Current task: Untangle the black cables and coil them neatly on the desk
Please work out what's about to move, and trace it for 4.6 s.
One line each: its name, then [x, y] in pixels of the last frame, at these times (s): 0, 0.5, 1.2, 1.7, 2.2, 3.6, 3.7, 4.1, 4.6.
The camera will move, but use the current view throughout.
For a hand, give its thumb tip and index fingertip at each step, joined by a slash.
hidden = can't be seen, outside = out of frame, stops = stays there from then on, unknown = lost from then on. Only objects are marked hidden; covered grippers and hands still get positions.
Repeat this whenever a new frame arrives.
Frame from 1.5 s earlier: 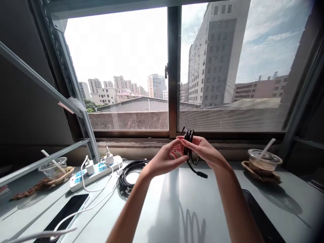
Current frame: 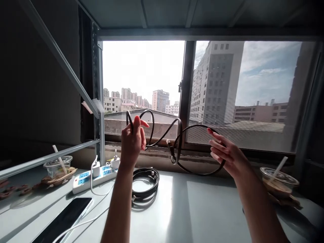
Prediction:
black cable: [173, 138] [191, 143] [206, 167] [198, 159] [184, 159] [196, 153] [197, 156] [206, 153] [207, 159]
left hand: [140, 117]/[147, 128] [85, 116]/[109, 137] [181, 135]/[176, 119] [212, 160]/[197, 134] [163, 130]/[152, 121] [179, 156]/[171, 170] [179, 156]/[173, 171] [187, 149]/[177, 123] [191, 142]/[188, 126]
right hand: [211, 135]/[205, 131] [291, 128]/[276, 125] [236, 137]/[227, 133] [227, 149]/[215, 140] [252, 138]/[234, 126] [209, 142]/[210, 142] [215, 139]/[217, 142] [215, 138]/[214, 141] [219, 160]/[229, 172]

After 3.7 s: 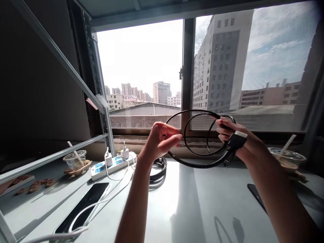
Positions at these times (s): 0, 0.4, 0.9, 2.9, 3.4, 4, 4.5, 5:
black cable: [201, 137] [210, 133] [211, 138] hidden hidden [205, 135] [206, 133] [189, 121]
left hand: [184, 137]/[179, 151] [191, 131]/[180, 107] [195, 125]/[191, 110] outside unknown
right hand: [219, 120]/[220, 123] [218, 117]/[218, 121] [222, 135]/[232, 147] unknown

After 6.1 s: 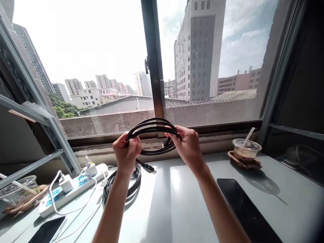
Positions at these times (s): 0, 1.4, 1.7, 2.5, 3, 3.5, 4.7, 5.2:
black cable: [152, 136] [162, 165] [166, 171] [167, 177] [172, 177] [168, 178] stops
black cable: hidden hidden hidden [123, 185] [119, 182] [112, 156] [74, 159] [35, 156]
left hand: [135, 134]/[137, 142] [162, 146]/[152, 156] [164, 161]/[159, 165] [145, 168]/[139, 167] [126, 160]/[125, 157] [117, 139]/[115, 135] [81, 139]/[82, 131] [37, 142]/[36, 133]
right hand: [166, 130]/[166, 136] [168, 141]/[171, 149] [174, 161]/[174, 164] [165, 168]/[165, 158] [177, 166]/[173, 163] [132, 175]/[135, 161] [153, 162]/[151, 155] [144, 180]/[146, 173]

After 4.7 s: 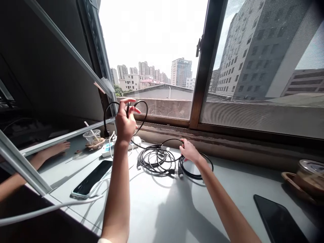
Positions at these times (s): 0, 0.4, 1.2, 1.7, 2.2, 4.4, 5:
black cable: [129, 122] [114, 110] [113, 113] [131, 124] [167, 136] [194, 132] [176, 115]
left hand: [135, 107]/[136, 101] [115, 100]/[116, 94] [117, 102]/[117, 102] [139, 107]/[138, 99] [170, 114]/[179, 106] [197, 134]/[191, 113] [163, 108]/[165, 123]
right hand: [181, 146]/[180, 140] [169, 158]/[171, 153] [157, 142]/[157, 142] [185, 125]/[181, 124] [176, 130]/[168, 128] [209, 127]/[197, 112] [195, 117]/[191, 118]

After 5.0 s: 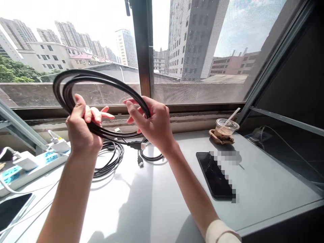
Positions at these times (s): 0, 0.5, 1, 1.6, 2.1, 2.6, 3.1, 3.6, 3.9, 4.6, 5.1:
black cable: [101, 105] [104, 100] [134, 109] [132, 116] [116, 117] [115, 121] [123, 120] [131, 129] [154, 140] [154, 146] [154, 147]
left hand: [82, 97]/[89, 120] [101, 101]/[92, 122] unknown
right hand: [124, 105]/[124, 106] [121, 106]/[116, 93] [138, 106]/[124, 90] [149, 100]/[152, 87] [127, 118]/[136, 123] [125, 126]/[132, 118] [140, 106]/[132, 93] [143, 112]/[138, 101] [158, 132]/[156, 130] [161, 139]/[159, 135] [158, 135]/[156, 130]

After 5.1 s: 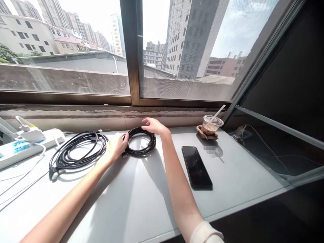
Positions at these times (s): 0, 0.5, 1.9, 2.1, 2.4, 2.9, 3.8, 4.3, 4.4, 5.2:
black cable: [79, 152] [79, 152] [62, 152] [60, 152] [56, 151] [85, 154] [87, 154] [84, 153] [80, 151] hidden
left hand: [128, 134]/[128, 134] [115, 158]/[119, 153] [79, 148]/[80, 145] unknown
right hand: [144, 128]/[143, 123] [86, 169]/[93, 163] [127, 179]/[133, 185] [124, 187]/[129, 193] [119, 198]/[125, 203] [120, 188]/[129, 192] [125, 179]/[130, 185] [119, 186]/[124, 192] [117, 191]/[122, 197] unknown

